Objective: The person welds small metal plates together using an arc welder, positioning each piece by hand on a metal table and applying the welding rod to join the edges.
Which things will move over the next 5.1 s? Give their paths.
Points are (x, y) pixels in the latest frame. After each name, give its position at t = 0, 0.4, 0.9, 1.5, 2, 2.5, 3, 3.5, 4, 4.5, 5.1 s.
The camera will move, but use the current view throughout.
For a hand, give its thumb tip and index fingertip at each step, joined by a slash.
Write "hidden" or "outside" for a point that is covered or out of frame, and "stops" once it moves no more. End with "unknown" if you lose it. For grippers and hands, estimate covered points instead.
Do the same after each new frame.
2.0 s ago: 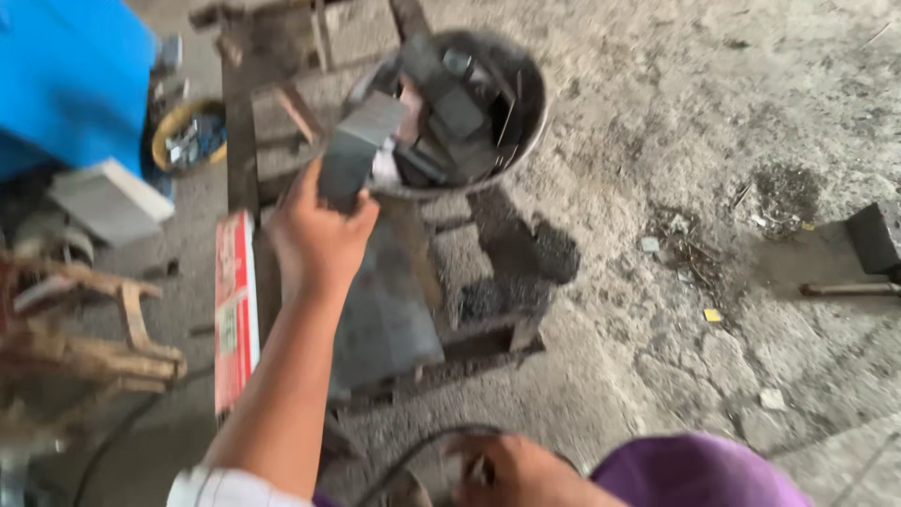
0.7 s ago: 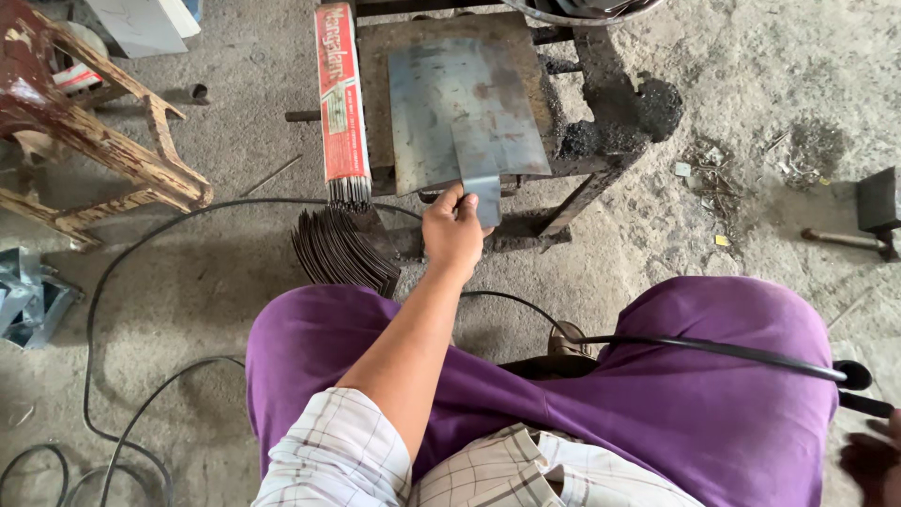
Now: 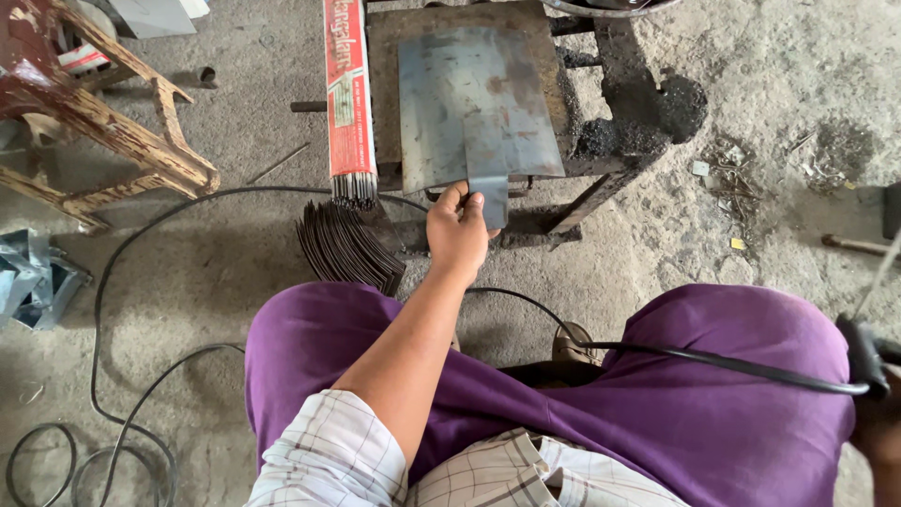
black electrode holder with welding rod: (863, 355) (864, 237) (675, 177) (660, 180) (649, 182) (655, 178) (649, 181) (645, 182) (643, 181) (642, 185) (651, 178)
right hand: (854, 348)/(847, 334) (882, 178)/(861, 163) (666, 161)/(670, 160) (633, 181)/(667, 159) (617, 189)/(654, 164) (622, 185)/(655, 162) (616, 190)/(649, 165) (613, 190)/(646, 165) (611, 190)/(641, 166) (605, 195)/(636, 174) (616, 186)/(653, 159)

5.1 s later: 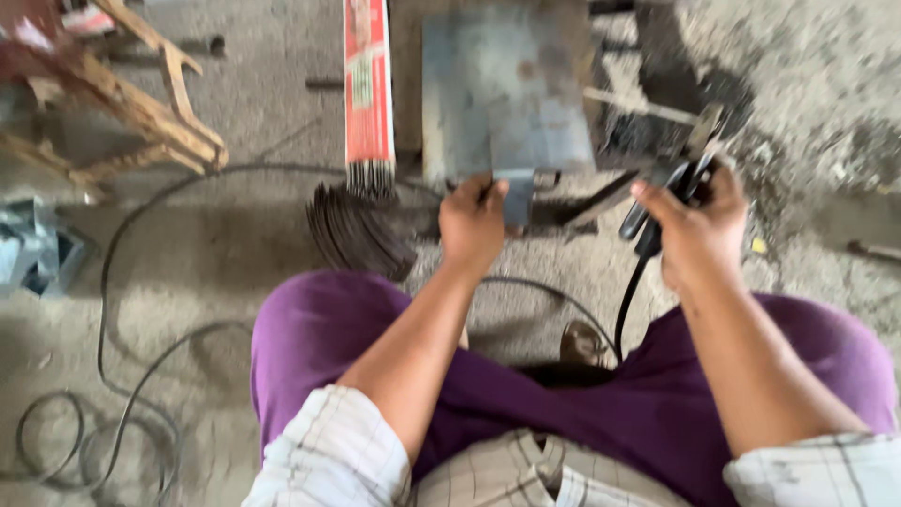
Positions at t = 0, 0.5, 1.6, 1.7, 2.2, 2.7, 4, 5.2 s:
black electrode holder with welding rod: (677, 180) (674, 184) (671, 187) (669, 188) (665, 188) (669, 182) (655, 184) (654, 185)
left hand: (502, 185)/(502, 180) (499, 175)/(503, 170) (484, 180)/(484, 187) (489, 182)/(486, 181) (498, 187)/(495, 180) stops
right hand: (639, 187)/(680, 160) (635, 190)/(681, 162) (640, 191)/(675, 163) (636, 192)/(672, 167) (632, 193)/(669, 168) (629, 194)/(670, 174) (610, 205)/(647, 184) (605, 206)/(644, 176)

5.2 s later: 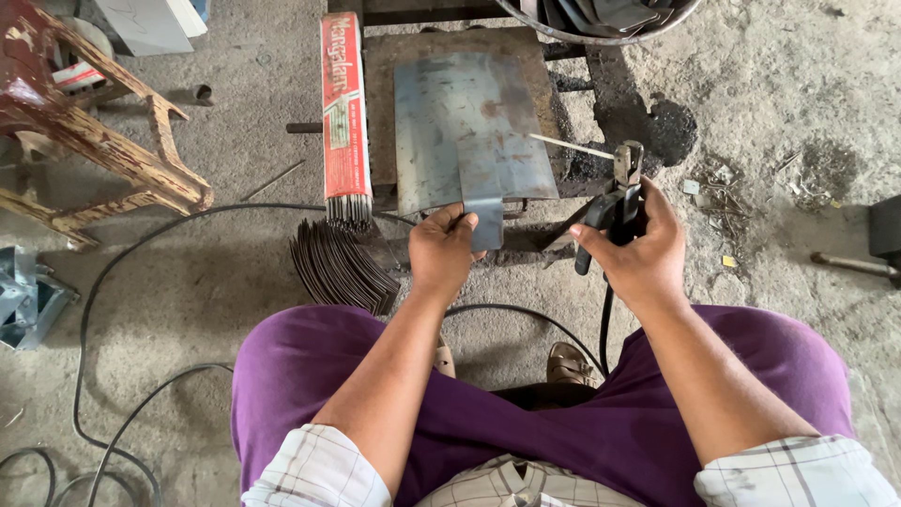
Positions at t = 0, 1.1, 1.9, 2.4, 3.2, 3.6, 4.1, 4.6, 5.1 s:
black electrode holder with welding rod: (617, 208) (606, 215) (602, 216) (599, 216) (597, 214) (597, 213) (596, 211) (603, 209) (604, 209)
right hand: (574, 230)/(608, 200) (566, 239)/(604, 199) (562, 243)/(594, 203) (564, 231)/(590, 214) (561, 231)/(588, 210) (560, 228)/(588, 205) (564, 224)/(584, 203) (587, 210)/(598, 191) (582, 213)/(592, 199)

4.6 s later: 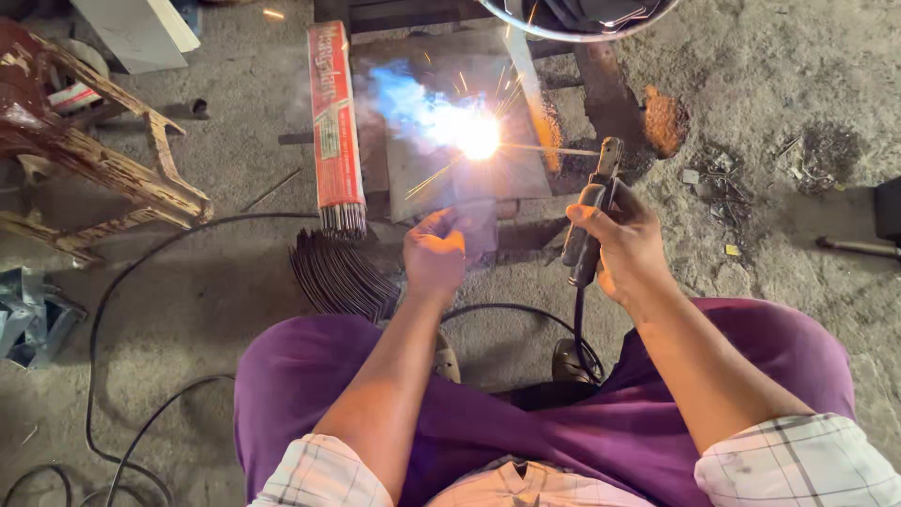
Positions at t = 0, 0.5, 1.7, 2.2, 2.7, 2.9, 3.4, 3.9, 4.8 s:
black electrode holder with welding rod: (591, 210) (591, 210) (590, 208) (589, 208) (633, 220) (630, 232) (542, 264) (411, 326) (391, 295)
left hand: (465, 223)/(465, 209) (468, 221)/(467, 207) (468, 216)/(472, 209) (469, 217)/(472, 208) (464, 217)/(468, 210) (464, 219)/(468, 215) (468, 251)/(472, 262) (482, 248)/(488, 257) (482, 250)/(485, 260)
right hand: (576, 211)/(586, 191) (570, 215)/(579, 201) (565, 219)/(579, 199) (559, 220)/(577, 204) (638, 190)/(639, 193) (639, 195)/(639, 201) (534, 291)/(568, 227) (418, 355)/(415, 303) (399, 329)/(397, 275)

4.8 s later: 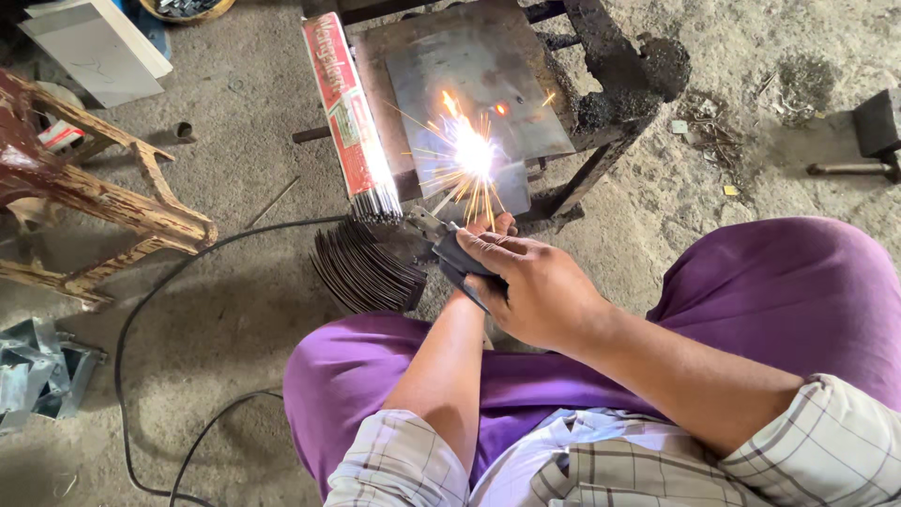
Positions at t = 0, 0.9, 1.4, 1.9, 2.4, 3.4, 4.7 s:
black electrode holder with welding rod: (458, 253) (450, 248) (450, 244) (453, 240) (462, 237) (666, 174) (639, 171)
right hand: (471, 284)/(460, 233) (465, 279)/(453, 229) (463, 275)/(449, 220) (464, 267)/(455, 214) (472, 261)/(463, 207) (640, 193)/(661, 144) (625, 193)/(634, 144)

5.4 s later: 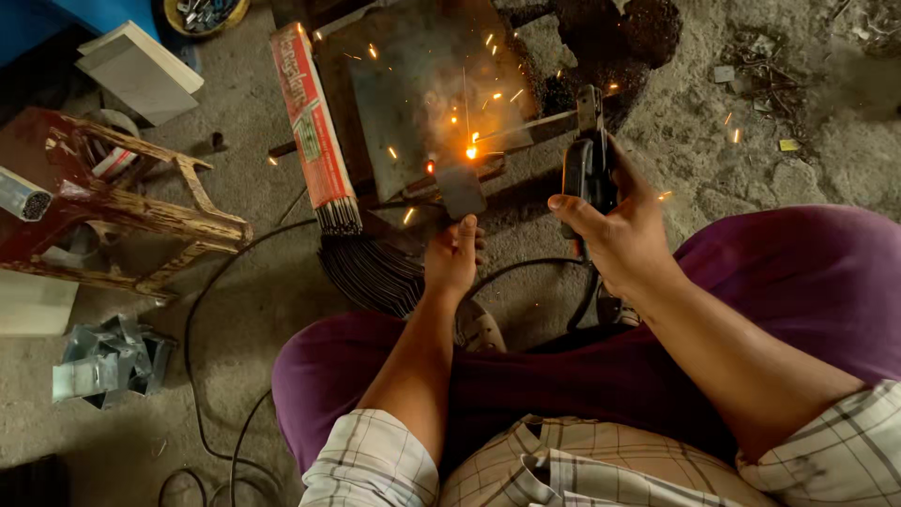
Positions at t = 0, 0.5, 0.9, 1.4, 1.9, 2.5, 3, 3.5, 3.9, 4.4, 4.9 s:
small bent metal strip: (455, 163) (454, 163) (456, 164) (459, 165) (463, 175) (464, 174) (462, 170) (461, 166) (469, 165) (490, 161) (481, 163)
black electrode holder with welding rod: (587, 166) (577, 170) (580, 168) (588, 166) (576, 173) (578, 174) (572, 173) (601, 165) (620, 156) (415, 243) (392, 206)
left hand: (470, 219)/(478, 232) (471, 218)/(481, 235) (474, 224)/(481, 237) (474, 220)/(483, 232) (474, 221)/(483, 233) (477, 223)/(483, 229) (477, 223)/(482, 232) (478, 219)/(486, 228) (499, 211)/(498, 228) (528, 247)/(526, 232) (524, 256)/(526, 232)
right hand: (553, 197)/(590, 134) (547, 208)/(587, 136) (553, 205)/(573, 135) (554, 199)/(586, 128) (548, 205)/(580, 142) (547, 210)/(572, 144) (547, 216)/(564, 153) (561, 193)/(583, 151) (624, 176)/(611, 148) (443, 275)/(430, 235) (417, 237)/(404, 198)

